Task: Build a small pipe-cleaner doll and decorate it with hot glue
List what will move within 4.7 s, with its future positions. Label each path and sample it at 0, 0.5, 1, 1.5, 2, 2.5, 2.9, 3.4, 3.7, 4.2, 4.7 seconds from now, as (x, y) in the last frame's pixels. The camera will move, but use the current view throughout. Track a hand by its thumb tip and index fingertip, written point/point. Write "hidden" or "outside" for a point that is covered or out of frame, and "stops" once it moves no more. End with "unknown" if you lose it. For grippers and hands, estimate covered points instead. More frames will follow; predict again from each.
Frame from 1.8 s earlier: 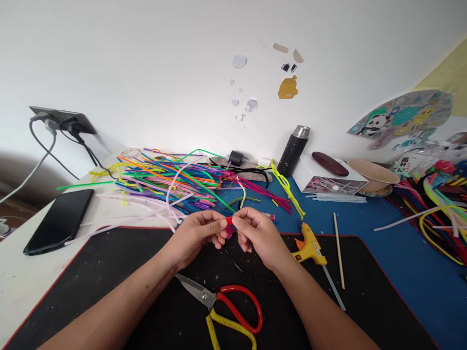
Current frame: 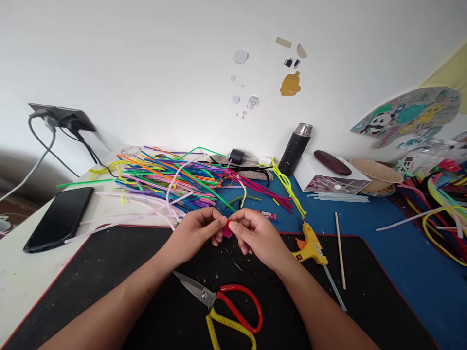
small red pipe-cleaner piece: (228, 224) (239, 208) (232, 211) (223, 220) (226, 217) (226, 213) (225, 215) (226, 217) (225, 214) (223, 217) (234, 210)
small pipe-cleaner doll with magenta body: (226, 232) (226, 232) (226, 232) (215, 224) (213, 219) (215, 214) (215, 209) (216, 210) (215, 208) (215, 209) (219, 203)
left hand: (234, 218)/(223, 231) (219, 204)/(207, 224) (221, 235)/(207, 255) (222, 231)/(210, 249) (222, 225)/(211, 243) (223, 215)/(215, 231) (223, 214)/(214, 224) (219, 214)/(213, 222) (218, 212)/(215, 217) (223, 204)/(215, 213) (223, 212)/(214, 208)
right hand: (228, 221)/(230, 225) (240, 207)/(242, 212) (232, 212)/(236, 215) (223, 219)/(228, 222) (226, 216)/(230, 219) (229, 214)/(231, 215) (228, 215)/(232, 216) (228, 214)/(230, 216) (228, 214)/(230, 215) (224, 219)/(227, 220) (235, 211)/(237, 213)

